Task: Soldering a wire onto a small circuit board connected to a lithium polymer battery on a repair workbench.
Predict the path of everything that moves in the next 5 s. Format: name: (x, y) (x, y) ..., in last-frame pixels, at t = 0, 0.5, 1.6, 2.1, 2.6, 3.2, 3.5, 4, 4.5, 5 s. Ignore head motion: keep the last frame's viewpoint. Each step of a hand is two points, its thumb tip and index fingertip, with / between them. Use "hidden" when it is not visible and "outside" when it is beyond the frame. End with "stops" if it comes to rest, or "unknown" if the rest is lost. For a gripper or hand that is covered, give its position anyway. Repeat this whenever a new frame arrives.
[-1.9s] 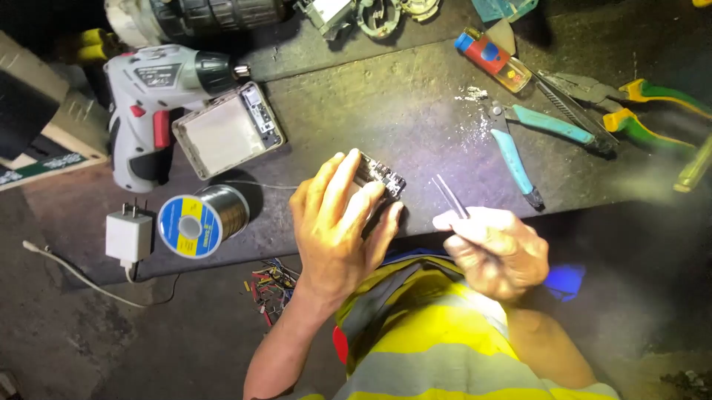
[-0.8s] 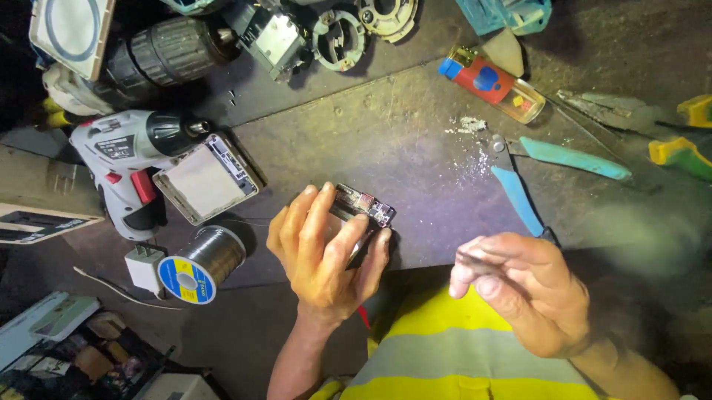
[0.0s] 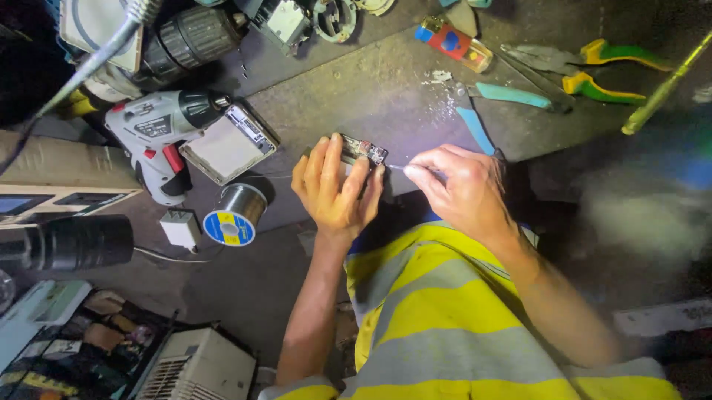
metal tweezers: (421, 171) (419, 169) (411, 164) (411, 162) (408, 160) (402, 161) (401, 163) (403, 163) (410, 163) (415, 165)

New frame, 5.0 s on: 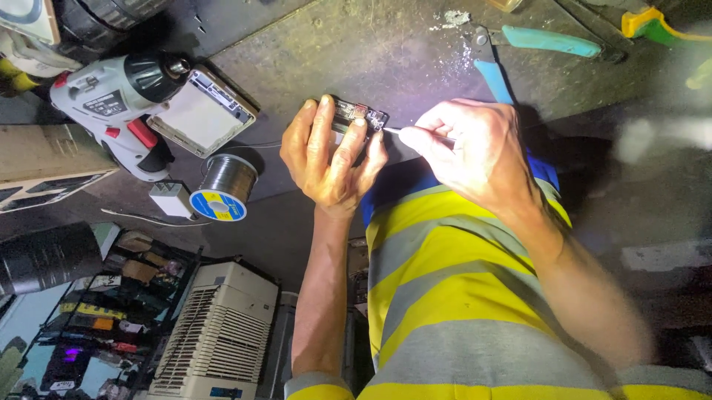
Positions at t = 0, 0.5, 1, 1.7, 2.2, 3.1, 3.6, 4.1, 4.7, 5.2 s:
metal tweezers: (421, 136) (421, 136) (416, 138) (410, 138) (409, 138) (403, 140) (405, 140) (404, 139) (404, 137) (418, 139)
right hand: (416, 131)/(417, 136) (408, 135)/(414, 136) (407, 136)/(411, 140) (409, 135)/(412, 146) (409, 133)/(413, 142) (404, 141)/(406, 145) (406, 140)/(407, 146) (410, 138)/(412, 149) (412, 136)/(415, 152) (425, 140)/(429, 149)

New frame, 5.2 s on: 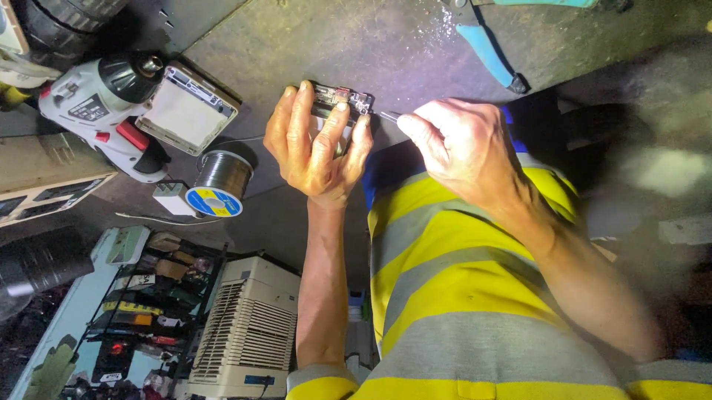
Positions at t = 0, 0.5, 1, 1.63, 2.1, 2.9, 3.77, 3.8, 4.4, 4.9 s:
metal tweezers: (403, 120) (407, 123) (407, 123) (407, 125) (409, 125) (410, 123) (410, 124) (410, 124) (432, 115) (484, 151)
left hand: (363, 116)/(349, 104) (364, 117)/(347, 104) (365, 118)/(348, 105) (363, 116)/(348, 105) (364, 114)/(348, 104) (366, 112)/(341, 87) stops
right hand: (409, 120)/(416, 129) (395, 118)/(402, 119) (394, 118)/(401, 120) (392, 118)/(401, 123) (392, 115)/(402, 121) (394, 115)/(405, 125) (392, 115)/(403, 123) (392, 115)/(403, 124) (429, 118)/(421, 112) (441, 159)/(434, 133)

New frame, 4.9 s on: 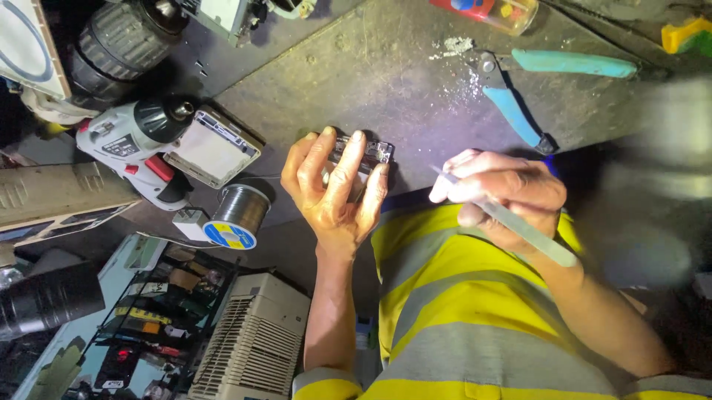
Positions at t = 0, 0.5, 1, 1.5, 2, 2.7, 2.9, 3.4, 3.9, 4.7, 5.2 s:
metal tweezers: (506, 218) (473, 192) (413, 228) (396, 233) (393, 234) (392, 233) (391, 232) (389, 230) (389, 228) stops
right hand: (460, 222)/(454, 193) (428, 195)/(452, 193) (406, 198)/(430, 199) (402, 193)/(424, 196) (400, 195)/(418, 195) (402, 195)/(420, 195) (400, 195)/(418, 195) (397, 193)/(415, 194) stops

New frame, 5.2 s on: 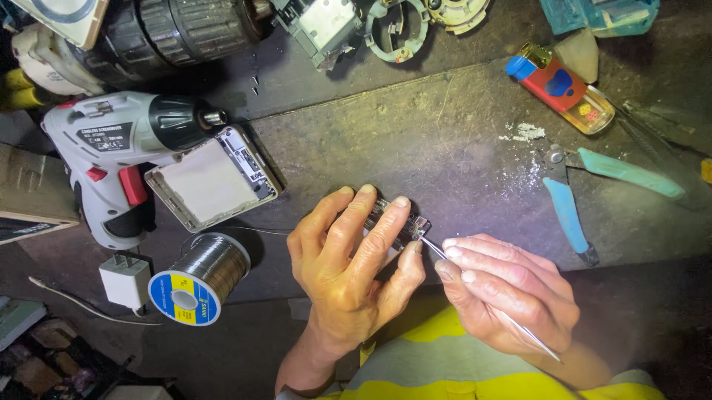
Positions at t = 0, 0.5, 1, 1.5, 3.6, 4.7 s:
metal tweezers: (492, 300) (499, 297) (513, 297) outside outside outside
wooden-handled soldering iron: hidden hidden hidden hidden (664, 278) (556, 282)
right hand: (438, 269)/(472, 276) (444, 270)/(476, 277) (450, 270)/(481, 273) (671, 206)/outside outside/(694, 278) (557, 297)/(620, 286)

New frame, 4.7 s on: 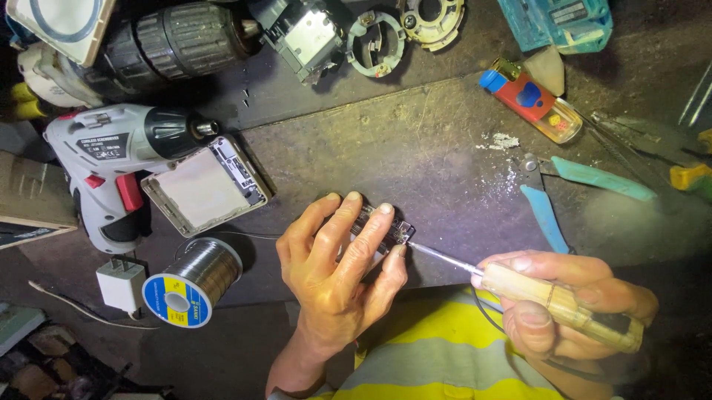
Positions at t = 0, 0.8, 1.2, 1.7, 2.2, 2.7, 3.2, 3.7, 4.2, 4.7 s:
wooden-handled soldering iron: (525, 289) (517, 288) (516, 287) (514, 290) (527, 291) (515, 292) (509, 301) (508, 308) (508, 306) (550, 301)
right hand: (526, 303)/(584, 292) (509, 304)/(577, 299) (508, 303)/(576, 297) (509, 303)/(577, 298) (533, 302)/(591, 293) (510, 311)/(576, 304) (502, 314)/(568, 319) (496, 318)/(566, 329) (496, 315)/(569, 331) (569, 328)/(613, 316)

